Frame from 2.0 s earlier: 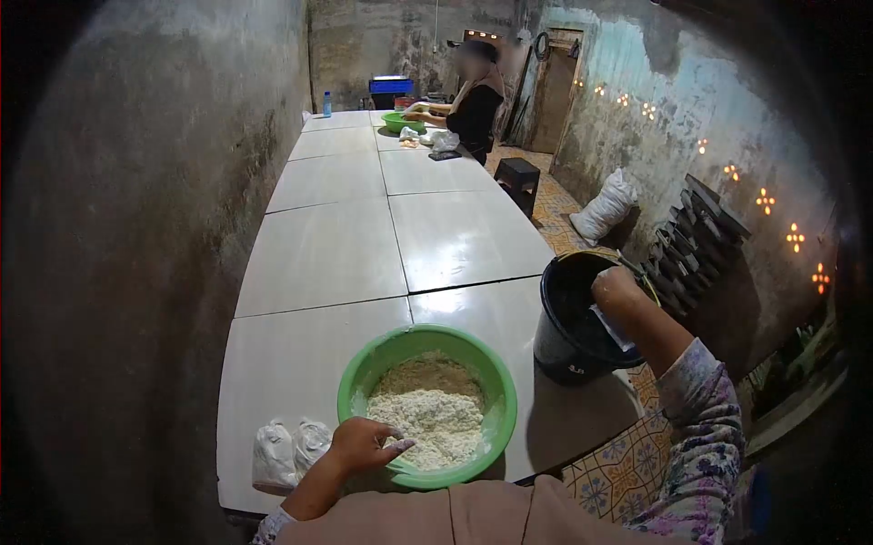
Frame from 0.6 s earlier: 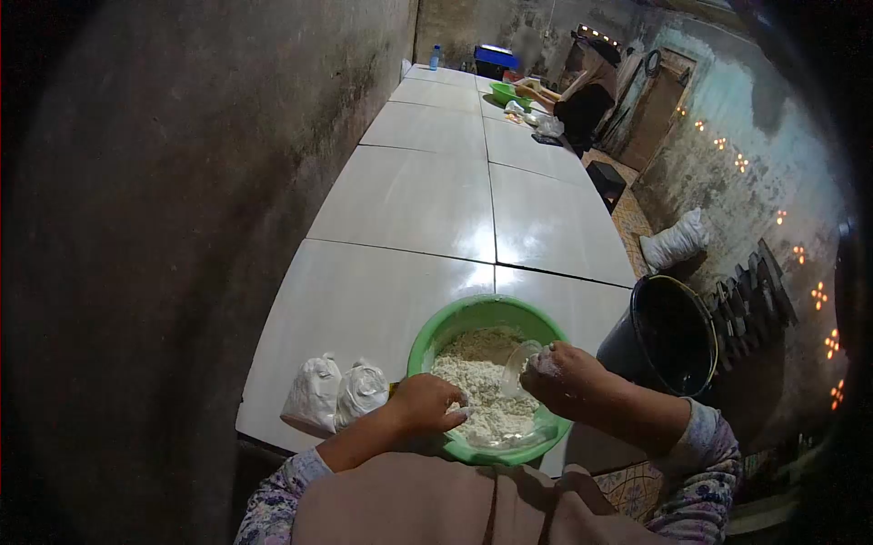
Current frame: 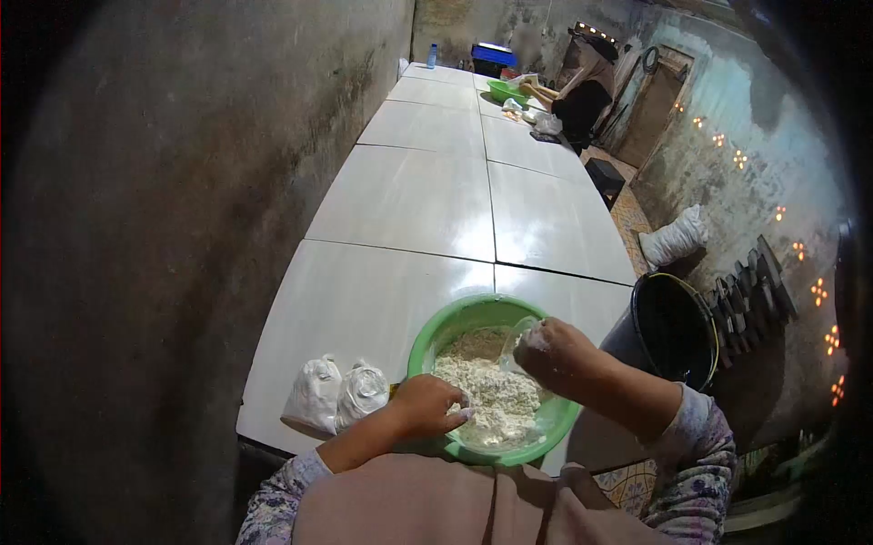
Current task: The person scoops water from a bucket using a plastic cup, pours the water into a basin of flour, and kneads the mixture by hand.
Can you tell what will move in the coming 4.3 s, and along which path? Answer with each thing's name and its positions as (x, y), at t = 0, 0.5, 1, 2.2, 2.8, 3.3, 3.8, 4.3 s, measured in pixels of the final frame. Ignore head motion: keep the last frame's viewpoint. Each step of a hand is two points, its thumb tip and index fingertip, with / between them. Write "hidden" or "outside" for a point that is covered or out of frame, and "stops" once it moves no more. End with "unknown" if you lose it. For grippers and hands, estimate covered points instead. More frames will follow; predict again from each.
clear plastic cup: (521, 345) (531, 378) (555, 384) (548, 368) (586, 360) (685, 342) (680, 329) (680, 329)
right hand: (535, 360)/(537, 358) (544, 395)/(546, 395) (571, 401)/(571, 399) (556, 381)/(559, 384) (626, 363)/(622, 356) (703, 339)/(708, 318) (509, 358)/(514, 346) (496, 401)/(489, 398)

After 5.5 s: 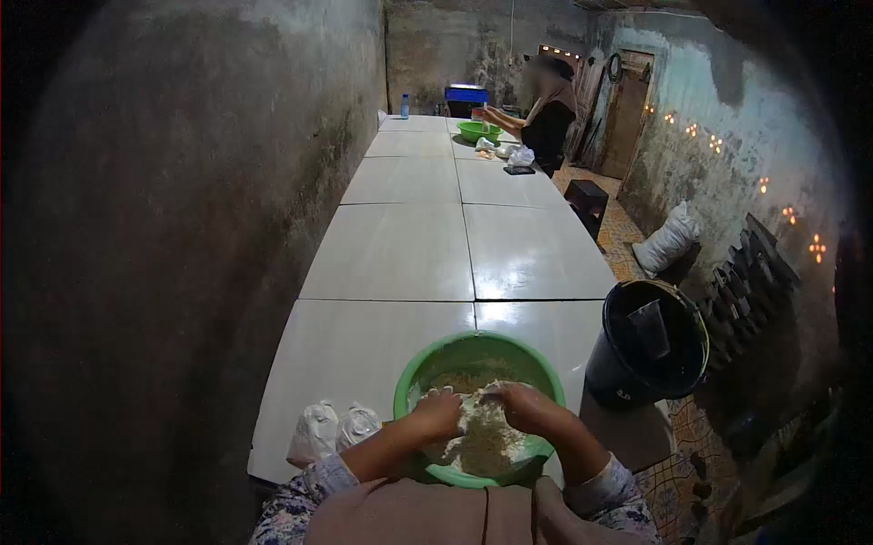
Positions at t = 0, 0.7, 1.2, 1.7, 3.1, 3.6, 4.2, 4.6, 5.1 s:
left hand: (462, 430)/(458, 400) (465, 422)/(473, 422) (464, 420)/(467, 409) (469, 429)/(468, 429) (447, 405)/(454, 390) (445, 395)/(454, 374) (452, 393)/(452, 374) (450, 381)/(449, 370) (456, 396)/(456, 382)
right hand: (506, 403)/(485, 394) (497, 422)/(484, 417) (495, 409)/(481, 403) (496, 435)/(489, 422) (497, 393)/(485, 381) (499, 423)/(476, 404) (485, 388)/(480, 382) (463, 433)/(453, 418) (494, 401)/(482, 394)

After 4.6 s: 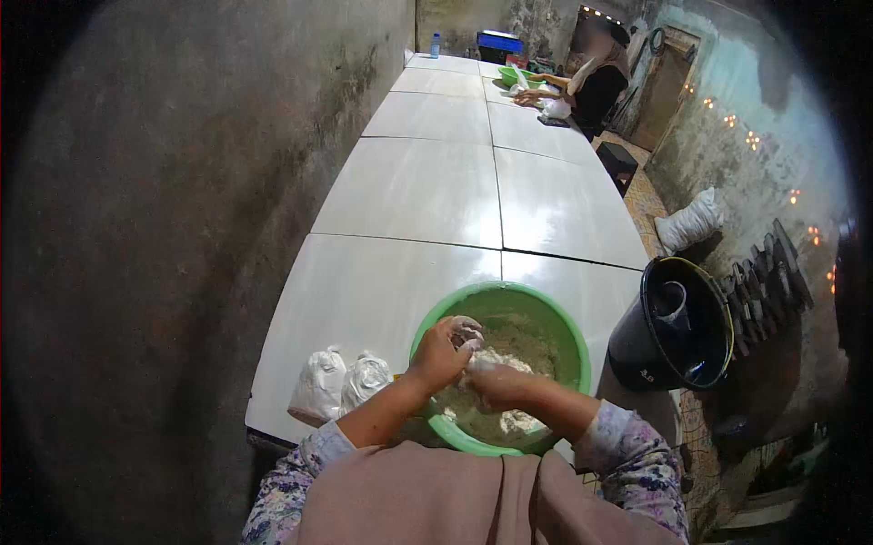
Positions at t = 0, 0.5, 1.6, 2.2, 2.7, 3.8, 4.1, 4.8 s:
left hand: (476, 339)/(475, 326) (480, 356)/(481, 340) (463, 386)/(464, 376) (467, 393)/(470, 380) (476, 393)/(472, 374) (468, 372)/(474, 367) (467, 369)/(465, 358) (460, 376)/(465, 362)
right hand: (480, 396)/(471, 378) (518, 365)/(506, 355) (506, 383)/(489, 365) (509, 384)/(493, 377) (510, 392)/(493, 376) (510, 369)/(489, 354) (503, 373)/(490, 356) (510, 364)/(498, 351)

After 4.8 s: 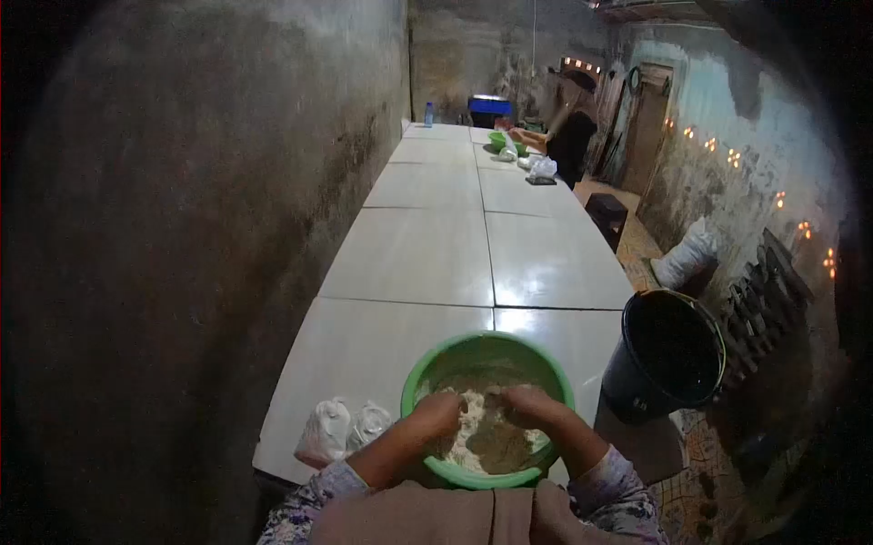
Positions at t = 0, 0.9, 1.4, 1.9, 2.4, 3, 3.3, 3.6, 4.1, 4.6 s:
left hand: (456, 419)/(461, 408) (480, 453)/(475, 448) (452, 403)/(456, 399) (460, 395)/(461, 393) (470, 391)/(471, 375) (476, 390)/(474, 373) (469, 421)/(472, 400) (463, 417)/(468, 412) (466, 433)/(468, 428) (448, 407)/(447, 404)
right hand: (502, 406)/(492, 396) (497, 438)/(485, 431) (475, 421)/(470, 416) (487, 405)/(479, 395) (495, 389)/(489, 373) (489, 402)/(486, 375) (484, 412)/(473, 406) (505, 412)/(488, 401) (497, 429)/(489, 425) (506, 426)/(500, 408)

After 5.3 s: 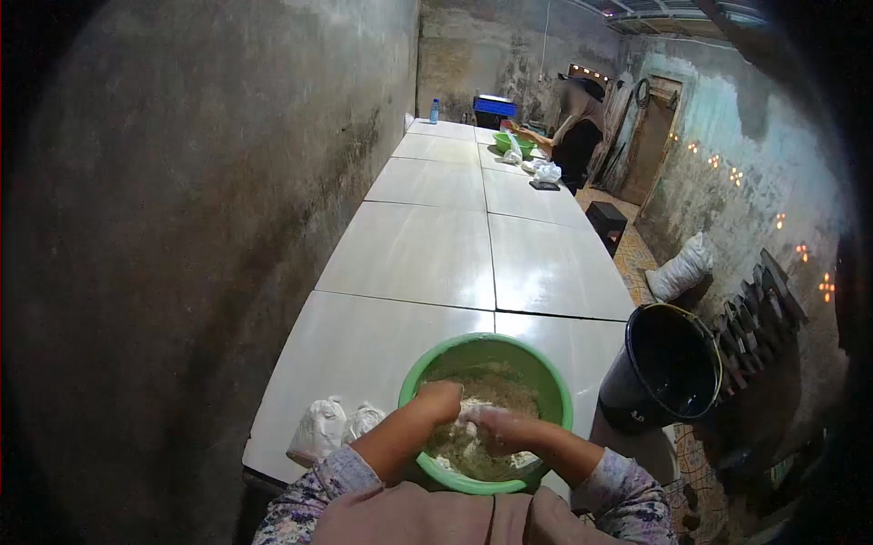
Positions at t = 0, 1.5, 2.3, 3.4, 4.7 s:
left hand: (451, 404)/(453, 401) (466, 440)/(465, 417) (468, 399)/(464, 405) (457, 410)/(460, 411) (471, 380)/(472, 362)
right hand: (485, 435)/(467, 418) (496, 446)/(480, 433) (508, 417)/(490, 398) (503, 416)/(492, 407) (499, 416)/(486, 407)

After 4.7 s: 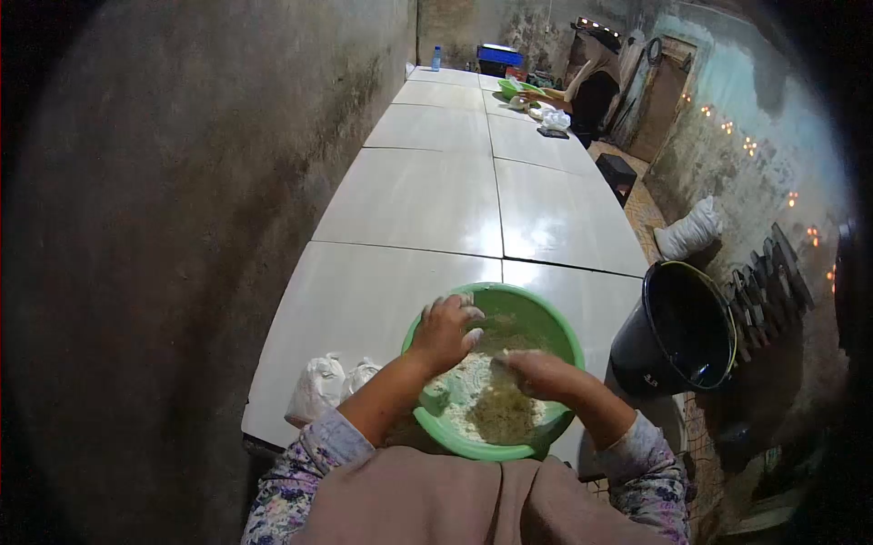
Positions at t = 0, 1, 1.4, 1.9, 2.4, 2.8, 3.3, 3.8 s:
left hand: (478, 333)/(478, 314) (449, 323)/(469, 308) stops
right hand: (507, 374)/(494, 363) (513, 410)/(489, 395) (495, 381)/(476, 357) (533, 416)/(511, 383) (497, 383)/(490, 356) (476, 406)/(458, 383) (540, 404)/(519, 381) (486, 359)/(480, 340)

